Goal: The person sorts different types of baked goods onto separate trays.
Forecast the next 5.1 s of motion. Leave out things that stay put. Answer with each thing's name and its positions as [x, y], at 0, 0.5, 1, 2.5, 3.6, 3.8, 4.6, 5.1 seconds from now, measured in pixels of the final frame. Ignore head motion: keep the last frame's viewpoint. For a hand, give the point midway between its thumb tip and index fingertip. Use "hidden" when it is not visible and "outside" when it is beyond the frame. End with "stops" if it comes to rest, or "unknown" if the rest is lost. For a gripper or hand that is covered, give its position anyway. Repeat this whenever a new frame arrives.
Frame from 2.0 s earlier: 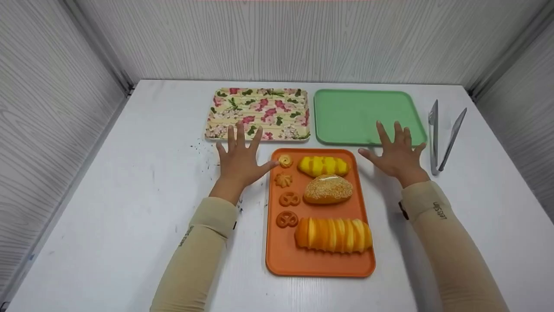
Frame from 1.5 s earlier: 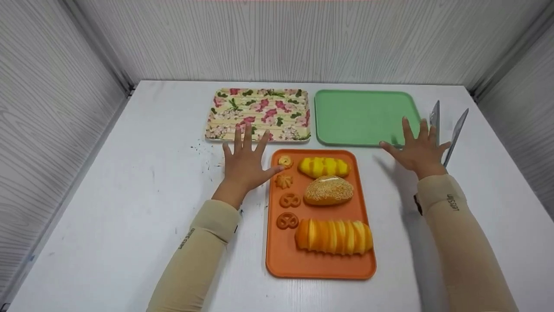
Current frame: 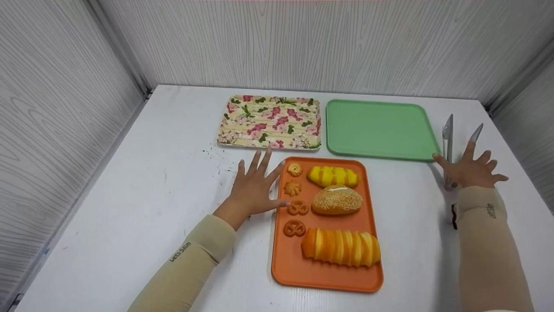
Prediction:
metal serving tongs: [457, 152] [457, 152] [457, 152] [467, 149] [456, 135] [446, 135] [400, 157] [387, 170]
right hand: [451, 143] [457, 143] [459, 144] [470, 143] [456, 125] [447, 127] [397, 154] [384, 169]

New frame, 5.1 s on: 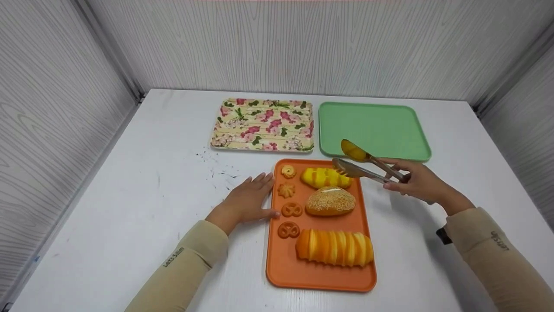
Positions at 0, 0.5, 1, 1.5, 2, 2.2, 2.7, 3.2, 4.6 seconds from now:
metal serving tongs: [379, 171] [375, 180] [374, 181] [375, 172] [381, 157] [385, 150] [398, 140] [417, 140] [427, 145]
small yellow striped bread: [326, 178] [326, 178] [326, 177] [328, 168] [335, 147] [341, 139] [362, 124] [386, 120] [400, 127]
right hand: [376, 170] [374, 178] [373, 179] [375, 172] [380, 157] [383, 151] [396, 139] [412, 135] [423, 140]

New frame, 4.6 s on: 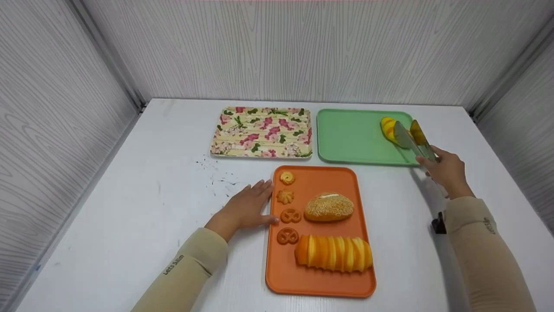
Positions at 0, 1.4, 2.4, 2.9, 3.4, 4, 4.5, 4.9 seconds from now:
metal serving tongs: [423, 150] [401, 161] [385, 193] [385, 202] [384, 205] [384, 194] [383, 174] [387, 160]
sesame bun: [329, 208] [329, 208] [329, 208] [329, 208] [329, 209] [331, 195] [334, 167] [343, 147]
right hand: [420, 145] [400, 156] [383, 190] [381, 198] [381, 202] [382, 191] [382, 172] [386, 158]

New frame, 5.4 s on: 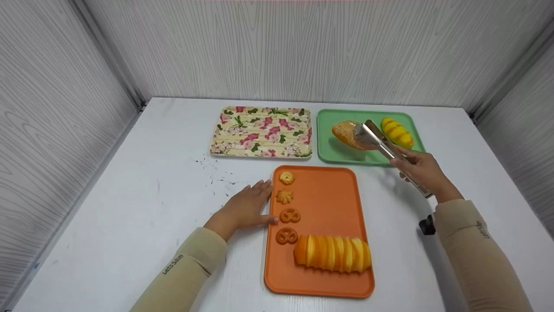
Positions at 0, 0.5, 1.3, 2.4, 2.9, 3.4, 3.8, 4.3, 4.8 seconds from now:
metal serving tongs: [391, 153] [395, 147] [397, 147] [405, 148] [395, 160] [388, 190] [388, 207] [389, 226] [387, 239]
sesame bun: [355, 135] [363, 129] [369, 129] stops
right hand: [389, 148] [392, 142] [394, 140] [406, 142] [393, 156] [385, 185] [386, 203] [387, 220] [388, 232]

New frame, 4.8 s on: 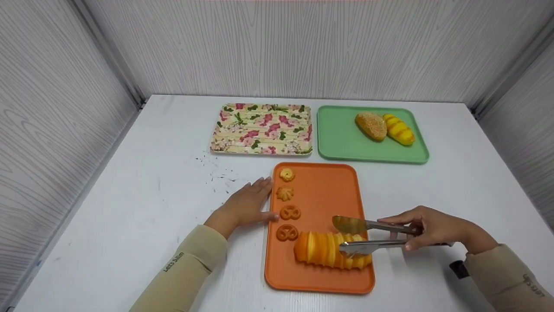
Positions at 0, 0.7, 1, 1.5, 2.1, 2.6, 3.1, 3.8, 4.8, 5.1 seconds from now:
metal serving tongs: [388, 236] [388, 238] [387, 227] [383, 198] [377, 168] [381, 152] [380, 151] [379, 150] [369, 149] [356, 157]
long orange ridged loaf: [333, 250] [333, 250] [332, 239] [327, 200] [328, 159] [339, 135] [343, 133] stops
right hand: [388, 229] [387, 231] [385, 222] [380, 195] [373, 164] [376, 148] [376, 145] [376, 143] [366, 144] [352, 150]

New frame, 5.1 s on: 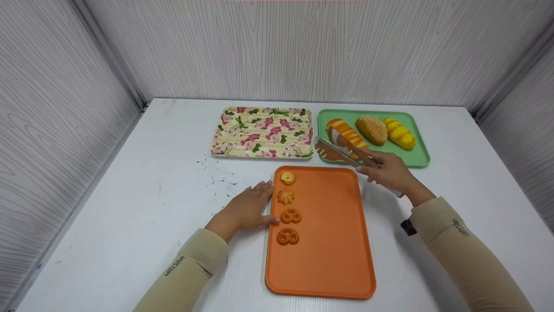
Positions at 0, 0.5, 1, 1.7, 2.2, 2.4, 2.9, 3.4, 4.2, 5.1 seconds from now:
metal serving tongs: [357, 161] [340, 169] [330, 176] [319, 179] [318, 178] [318, 178] [318, 178] [321, 163] [323, 152] [323, 151]
small round swirl cookie: [287, 179] [287, 179] [287, 179] [287, 179] [287, 178] [287, 177] [287, 177] [291, 159] hidden hidden
right hand: [353, 154] [335, 166] [325, 176] [312, 175] [311, 175] [311, 175] [312, 175] [316, 163] [318, 150] [320, 149]

